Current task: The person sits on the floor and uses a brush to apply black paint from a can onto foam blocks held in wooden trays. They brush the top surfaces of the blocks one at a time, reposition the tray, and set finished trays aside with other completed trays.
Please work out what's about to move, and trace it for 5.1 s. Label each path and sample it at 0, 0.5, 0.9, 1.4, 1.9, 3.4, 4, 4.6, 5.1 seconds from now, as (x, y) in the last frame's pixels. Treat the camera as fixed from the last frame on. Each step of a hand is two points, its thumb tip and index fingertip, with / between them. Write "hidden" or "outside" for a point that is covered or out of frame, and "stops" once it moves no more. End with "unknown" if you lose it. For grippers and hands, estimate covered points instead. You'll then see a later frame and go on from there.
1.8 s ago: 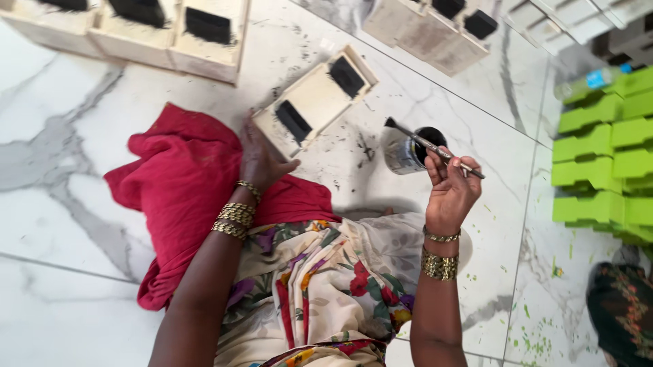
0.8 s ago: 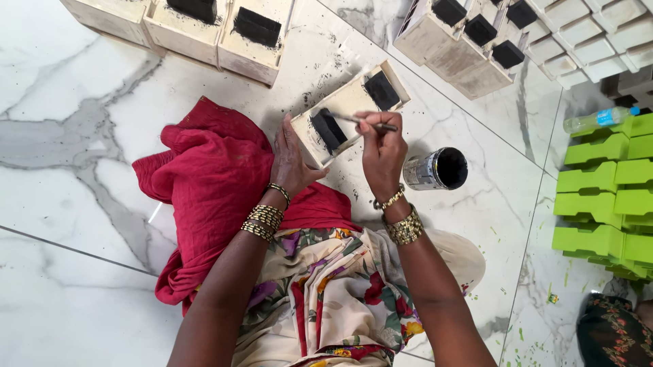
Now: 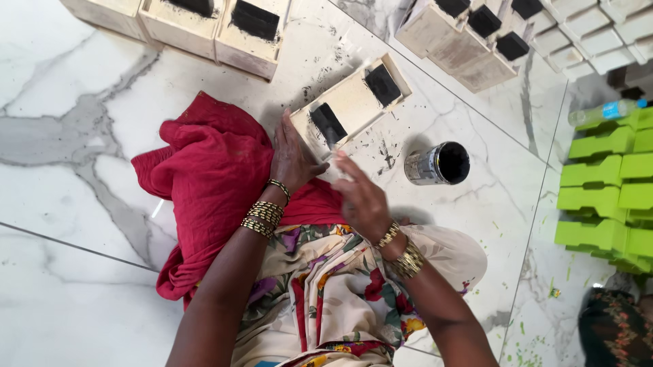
thin paintbrush: (338, 166) (330, 160) (335, 168) (331, 159) (326, 154) (382, 168) (372, 160) (385, 159) (373, 155)
right hand: (343, 180)/(336, 181) (327, 195)/(327, 190) (335, 194)/(331, 190) (337, 189)/(329, 186) (331, 184)/(324, 181) (392, 175)/(400, 175) (385, 166)/(391, 167) (396, 169)/(405, 169) (379, 163)/(385, 164)

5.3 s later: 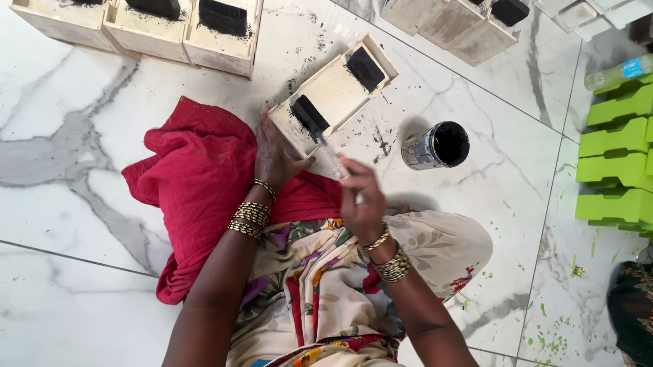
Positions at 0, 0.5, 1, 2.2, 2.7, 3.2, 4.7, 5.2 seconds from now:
thin paintbrush: (336, 163) (321, 168) (324, 164) (314, 149) (336, 128) (302, 148) (365, 139) (363, 135)
cream tray with two black blocks: (335, 94) (335, 94) (334, 94) (335, 96) (335, 94) (335, 95) (320, 119) (321, 132)
left hand: (313, 162)/(262, 107) (313, 163)/(261, 108) (314, 161)/(263, 107) (314, 162)/(263, 109) (312, 162)/(262, 108) (310, 163)/(262, 109) (260, 143)/(246, 103) (259, 120)/(246, 95)
right hand: (343, 177)/(346, 180) (325, 188)/(325, 190) (330, 185)/(326, 184) (320, 168)/(318, 171) (345, 138)/(343, 138) (315, 176)/(308, 174) (377, 147)/(384, 147) (371, 145)/(379, 143)

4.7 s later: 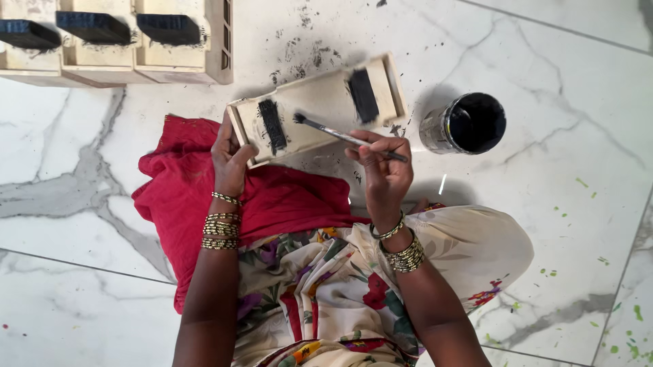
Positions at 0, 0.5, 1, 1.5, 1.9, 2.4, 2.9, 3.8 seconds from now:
thin paintbrush: (350, 139) (346, 136) (329, 136) (336, 156) (340, 156) (345, 141) (336, 127) (322, 190)
cream tray with two black blocks: (316, 110) (320, 123) (321, 122) (320, 122) (321, 121) (321, 120) (320, 120) (329, 118)
left hand: (252, 149)/(233, 108) (242, 128)/(227, 102) (242, 126)/(229, 101) (244, 124)/(230, 98) (242, 124)/(230, 99) (244, 124)/(230, 98) (242, 125)/(230, 99) (260, 117)/(246, 93)
right hand: (366, 148)/(376, 145) (357, 146)/(366, 143) (340, 141)/(347, 141) (347, 160)/(356, 157) (353, 159)/(362, 156) (356, 142)/(365, 140) (350, 135)/(357, 131) (329, 201)/(334, 203)

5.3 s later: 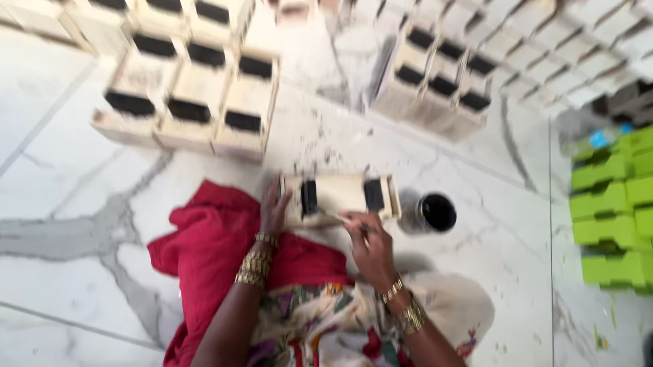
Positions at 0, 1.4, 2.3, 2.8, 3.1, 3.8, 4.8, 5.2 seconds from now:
thin paintbrush: (345, 220) (401, 193) (449, 190) (444, 187) (443, 186) (448, 211) (463, 229) (458, 212)
cream tray with two black blocks: (340, 198) (296, 116) (292, 103) stops
cream tray with two black blocks: (413, 58) (413, 58) (413, 58) (407, 72) (387, 125) (350, 167) (341, 174) (342, 175)
left hand: (290, 191)/(279, 172) (277, 157)/(275, 169) (382, 142)/(373, 129) (389, 126)/(388, 108) (355, 177)/(351, 165) (317, 214)/(308, 214) (304, 204)/(293, 189) (305, 200)/(301, 194)
right hand: (351, 223)/(348, 220) (411, 201)/(417, 203) (464, 205)/(470, 205) (459, 201)/(462, 200) (455, 197)/(461, 199) (456, 211)/(462, 212) (480, 234)/(489, 236) (476, 222)/(483, 222)

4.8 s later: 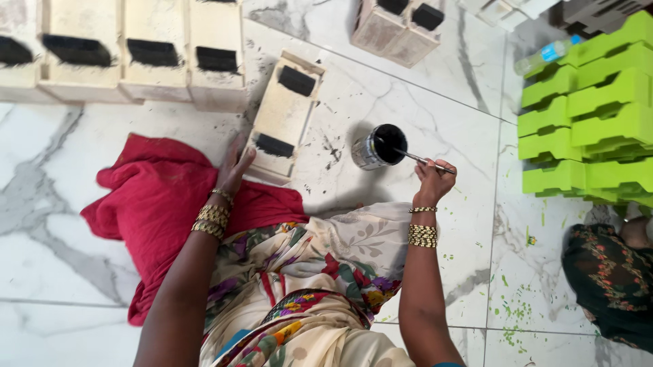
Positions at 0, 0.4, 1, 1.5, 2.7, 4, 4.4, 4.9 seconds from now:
thin paintbrush: (416, 158) (408, 143) (299, 149) (298, 149) (285, 174) (299, 182) (275, 174) (326, 179)
left hand: (251, 150)/(240, 134) (252, 145)/(250, 138) (256, 145)/(253, 139) (253, 145)/(253, 140) (236, 140)/(251, 136) (237, 139)/(250, 140) stops
right hand: (431, 161)/(440, 162) (425, 151)/(431, 150) (309, 154)/(309, 154) (309, 154)/(309, 155) (294, 196)/(290, 199) (311, 207)/(304, 207) (296, 194)/(285, 196) (333, 190)/(334, 191)

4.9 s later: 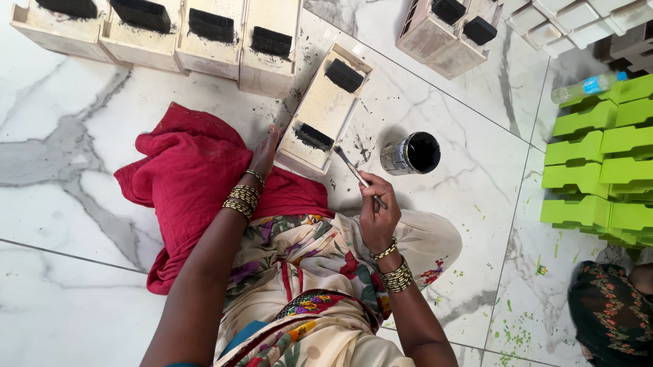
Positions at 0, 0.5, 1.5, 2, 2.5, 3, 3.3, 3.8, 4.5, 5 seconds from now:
thin paintbrush: (359, 177) (354, 175) (368, 169) (365, 159) (343, 145) (310, 160) (314, 173) (349, 173) (374, 151) (359, 166)
cream tray with two black blocks: (326, 107) (329, 107) (329, 108) (328, 107) (330, 107) (331, 108) (331, 109) (323, 109) (310, 109) (308, 107)
left hand: (271, 126)/(279, 128) (274, 124)/(279, 128) (274, 126)/(282, 130) (273, 126)/(279, 129) (276, 125)/(281, 130) (273, 124)/(280, 130) (272, 125)/(281, 129) (267, 127)/(279, 130) (267, 136)/(269, 135) (262, 132)/(265, 125)
right hand: (364, 189)/(366, 191) (359, 185)/(362, 185) (374, 178)/(379, 178) (370, 167)/(376, 168) (351, 153)/(357, 153) (319, 178)/(319, 180) (320, 190)/(320, 191) (357, 187)/(359, 190) (385, 158)/(392, 158) (368, 171)/(372, 172)

